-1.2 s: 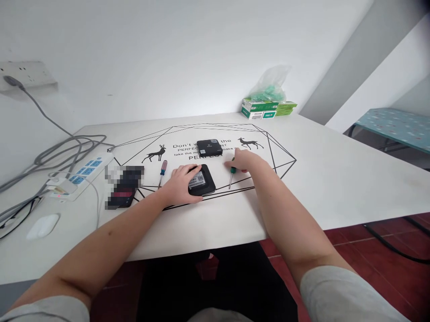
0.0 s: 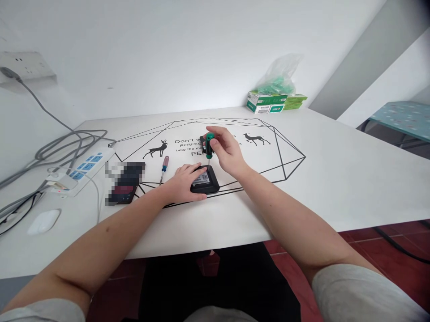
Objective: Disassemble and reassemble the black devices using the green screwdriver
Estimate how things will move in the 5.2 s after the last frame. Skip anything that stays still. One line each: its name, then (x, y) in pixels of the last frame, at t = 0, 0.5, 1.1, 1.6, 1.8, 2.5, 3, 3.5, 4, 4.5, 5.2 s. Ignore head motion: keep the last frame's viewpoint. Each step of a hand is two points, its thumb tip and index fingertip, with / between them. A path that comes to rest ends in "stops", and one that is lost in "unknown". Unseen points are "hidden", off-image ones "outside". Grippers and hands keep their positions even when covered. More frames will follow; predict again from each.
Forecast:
green and black screwdriver: (209, 148) (210, 149) (212, 148) (215, 145) (218, 148) (213, 146) (214, 147) (216, 144) stops
right hand: (210, 140)/(203, 132) (215, 138)/(205, 137) (217, 139)/(206, 133) (206, 143)/(214, 132) (215, 140)/(212, 130) (205, 145)/(213, 132) (223, 138)/(211, 133) (210, 142)/(214, 130) (213, 139)/(217, 129) (208, 143)/(210, 131) (211, 144)/(213, 128)

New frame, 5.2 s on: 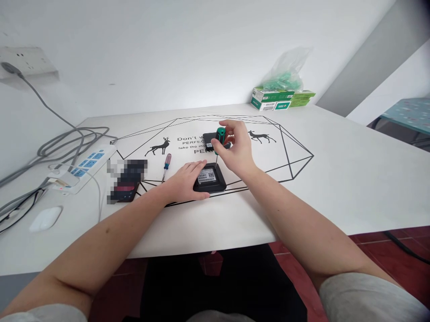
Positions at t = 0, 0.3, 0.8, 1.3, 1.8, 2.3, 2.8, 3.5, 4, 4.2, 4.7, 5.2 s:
left hand: (208, 195)/(208, 161) (208, 195)/(208, 161) (208, 195)/(208, 162) (209, 195)/(206, 162) (208, 195)/(207, 162) (208, 195)/(208, 162) (208, 195)/(208, 162) (208, 195)/(208, 162) (208, 195)/(209, 161) (208, 195)/(208, 161) (199, 170)/(198, 172) (184, 163)/(184, 166)
right hand: (214, 141)/(217, 125) (216, 139)/(222, 123) (215, 141)/(219, 126) (209, 143)/(215, 128) (212, 142)/(214, 129) (211, 141)/(214, 129) (215, 140)/(215, 129) (214, 142)/(214, 126) (217, 140)/(221, 123) stops

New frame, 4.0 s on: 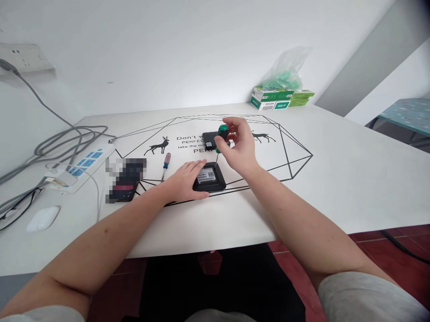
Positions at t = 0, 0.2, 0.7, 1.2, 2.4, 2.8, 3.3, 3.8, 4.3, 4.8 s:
black device with white label: (209, 177) (209, 177) (207, 177) (207, 177) (218, 182) stops
green and black screwdriver: (222, 139) (224, 137) (219, 137) (220, 137) (215, 142) (212, 145) (209, 147) stops
left hand: (207, 194)/(209, 160) (208, 195)/(207, 161) (199, 169)/(198, 171) (183, 162)/(184, 166) (217, 202)/(208, 168) (216, 204)/(208, 166) stops
right hand: (217, 139)/(221, 122) (219, 136)/(225, 120) (217, 134)/(224, 121) (216, 135)/(223, 122) (210, 140)/(215, 127) (206, 144)/(210, 130) (207, 148)/(205, 131) (215, 141)/(202, 136) (204, 150)/(212, 136) (217, 139)/(204, 133)

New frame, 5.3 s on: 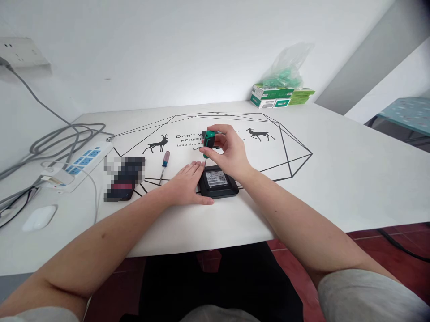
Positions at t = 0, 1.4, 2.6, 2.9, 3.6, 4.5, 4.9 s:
right hand: (201, 150)/(208, 131) (204, 146)/(202, 127) (208, 144)/(204, 126) (203, 146)/(205, 125) (205, 144)/(210, 125) (210, 143)/(204, 127) (203, 146)/(207, 124)

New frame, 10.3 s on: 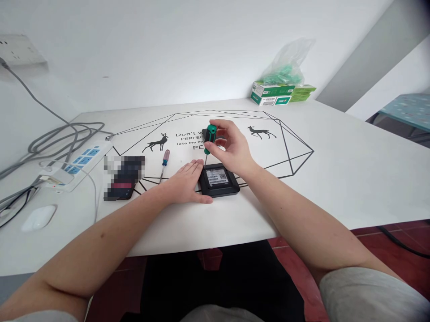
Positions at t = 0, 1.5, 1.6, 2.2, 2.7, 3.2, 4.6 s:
green and black screwdriver: (210, 140) (211, 140) (210, 141) (210, 140) (214, 137) (217, 134) (211, 144)
left hand: (215, 202)/(204, 162) (215, 202)/(205, 160) (215, 202)/(206, 160) (215, 201)/(205, 162) (215, 201)/(206, 162) (195, 166)/(197, 169) (212, 188)/(210, 159)
right hand: (205, 145)/(207, 123) (205, 145)/(205, 123) (203, 147)/(205, 124) (206, 146)/(210, 122) (209, 142)/(214, 119) (212, 138)/(220, 116) (206, 147)/(208, 127)

